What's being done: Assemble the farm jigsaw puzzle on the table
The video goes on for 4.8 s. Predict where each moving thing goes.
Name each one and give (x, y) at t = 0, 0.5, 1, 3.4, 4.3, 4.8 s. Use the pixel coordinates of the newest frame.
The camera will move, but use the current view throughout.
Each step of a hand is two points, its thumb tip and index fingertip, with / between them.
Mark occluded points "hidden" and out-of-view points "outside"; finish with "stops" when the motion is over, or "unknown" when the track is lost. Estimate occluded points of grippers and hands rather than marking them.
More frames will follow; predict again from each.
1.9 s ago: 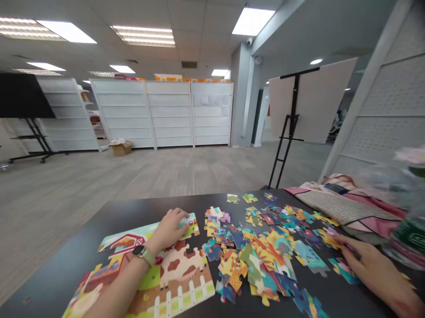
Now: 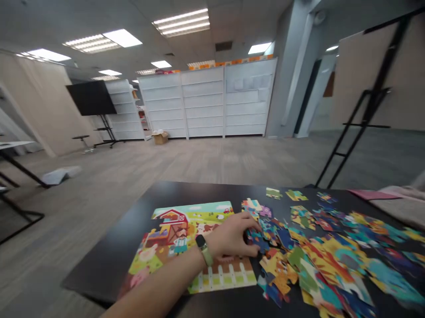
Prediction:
blue and red jigsaw piece: (258, 242) (248, 239) (246, 242) (223, 210) stops
orange and yellow jigsaw piece: (280, 268) (280, 268) (280, 268) (280, 268) (218, 225) (233, 225)
left hand: (259, 252)/(263, 235) (253, 226)/(251, 221) (248, 248)/(252, 237) (203, 240)/(204, 221) (221, 241)/(218, 225) (219, 238)/(222, 233)

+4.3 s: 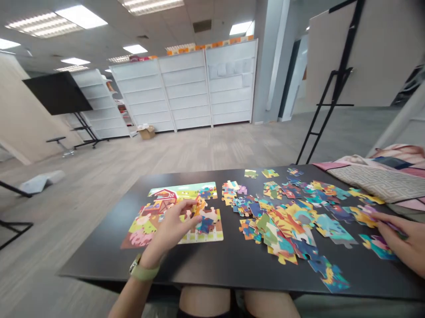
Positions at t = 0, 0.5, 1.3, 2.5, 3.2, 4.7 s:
orange and yellow jigsaw piece: (199, 206) (212, 203) (232, 200) hidden hidden hidden
left hand: (200, 217)/(198, 205) (198, 215)/(202, 211) (241, 206)/(241, 196) (243, 213)/(247, 207) (245, 218)/(250, 204) (235, 198)/(238, 195)

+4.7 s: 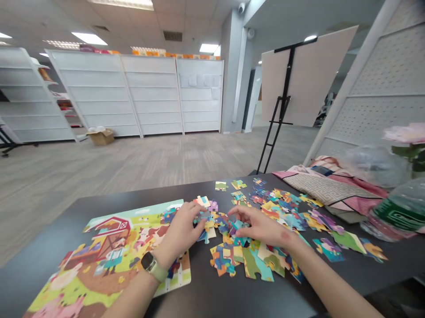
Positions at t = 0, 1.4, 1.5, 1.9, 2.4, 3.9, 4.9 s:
turquoise jigsaw piece: (238, 231) (208, 221) (205, 222) hidden hidden hidden hidden
left hand: (205, 219)/(208, 213) (202, 214)/(208, 211) (198, 215)/(204, 215) (220, 238)/(222, 220) (221, 245)/(228, 238) (232, 262)/(239, 250) (225, 245)/(227, 232)
right hand: (234, 233)/(228, 219) (233, 247)/(225, 224) (237, 261)/(224, 224) (237, 238)/(226, 228) (272, 213)/(269, 202) (273, 256)/(269, 243) (258, 284)/(251, 260)

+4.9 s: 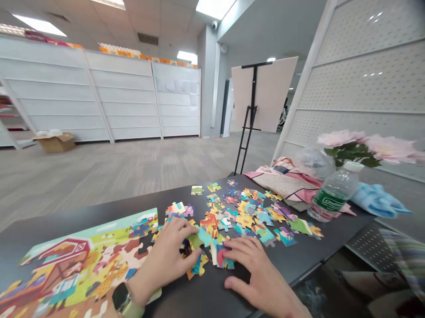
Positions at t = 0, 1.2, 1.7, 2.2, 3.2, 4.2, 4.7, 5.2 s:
left hand: (197, 248)/(200, 234) (219, 242)/(221, 243) stops
right hand: (227, 279)/(222, 258) (238, 236)/(230, 225) (262, 228)/(256, 219) (259, 222)/(251, 216) (268, 229)/(258, 220) (253, 203)/(249, 197) (257, 203)/(250, 197) (256, 236)/(249, 229)

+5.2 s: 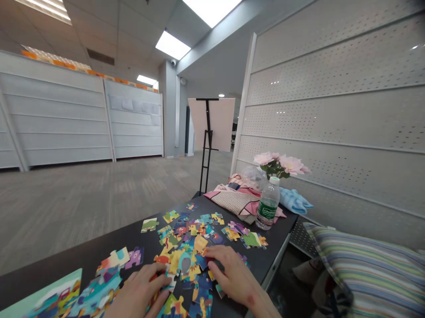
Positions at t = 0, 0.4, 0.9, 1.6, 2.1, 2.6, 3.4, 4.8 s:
right hand: (211, 265)/(204, 260) (214, 261)/(206, 257) (238, 240)/(234, 226) (247, 222)/(242, 225) (254, 229)/(246, 226) (242, 246)/(235, 243) (242, 251)/(237, 246) (204, 221)/(206, 217)

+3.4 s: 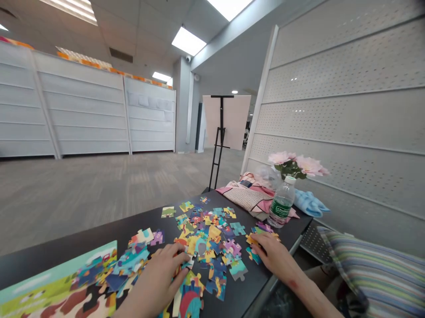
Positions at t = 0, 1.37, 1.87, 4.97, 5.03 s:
left hand: (185, 267)/(191, 265) (188, 270)/(191, 262) (176, 237)/(179, 230) outside outside
right hand: (254, 243)/(248, 238) (217, 213)/(219, 209) (201, 209)/(202, 207) outside outside

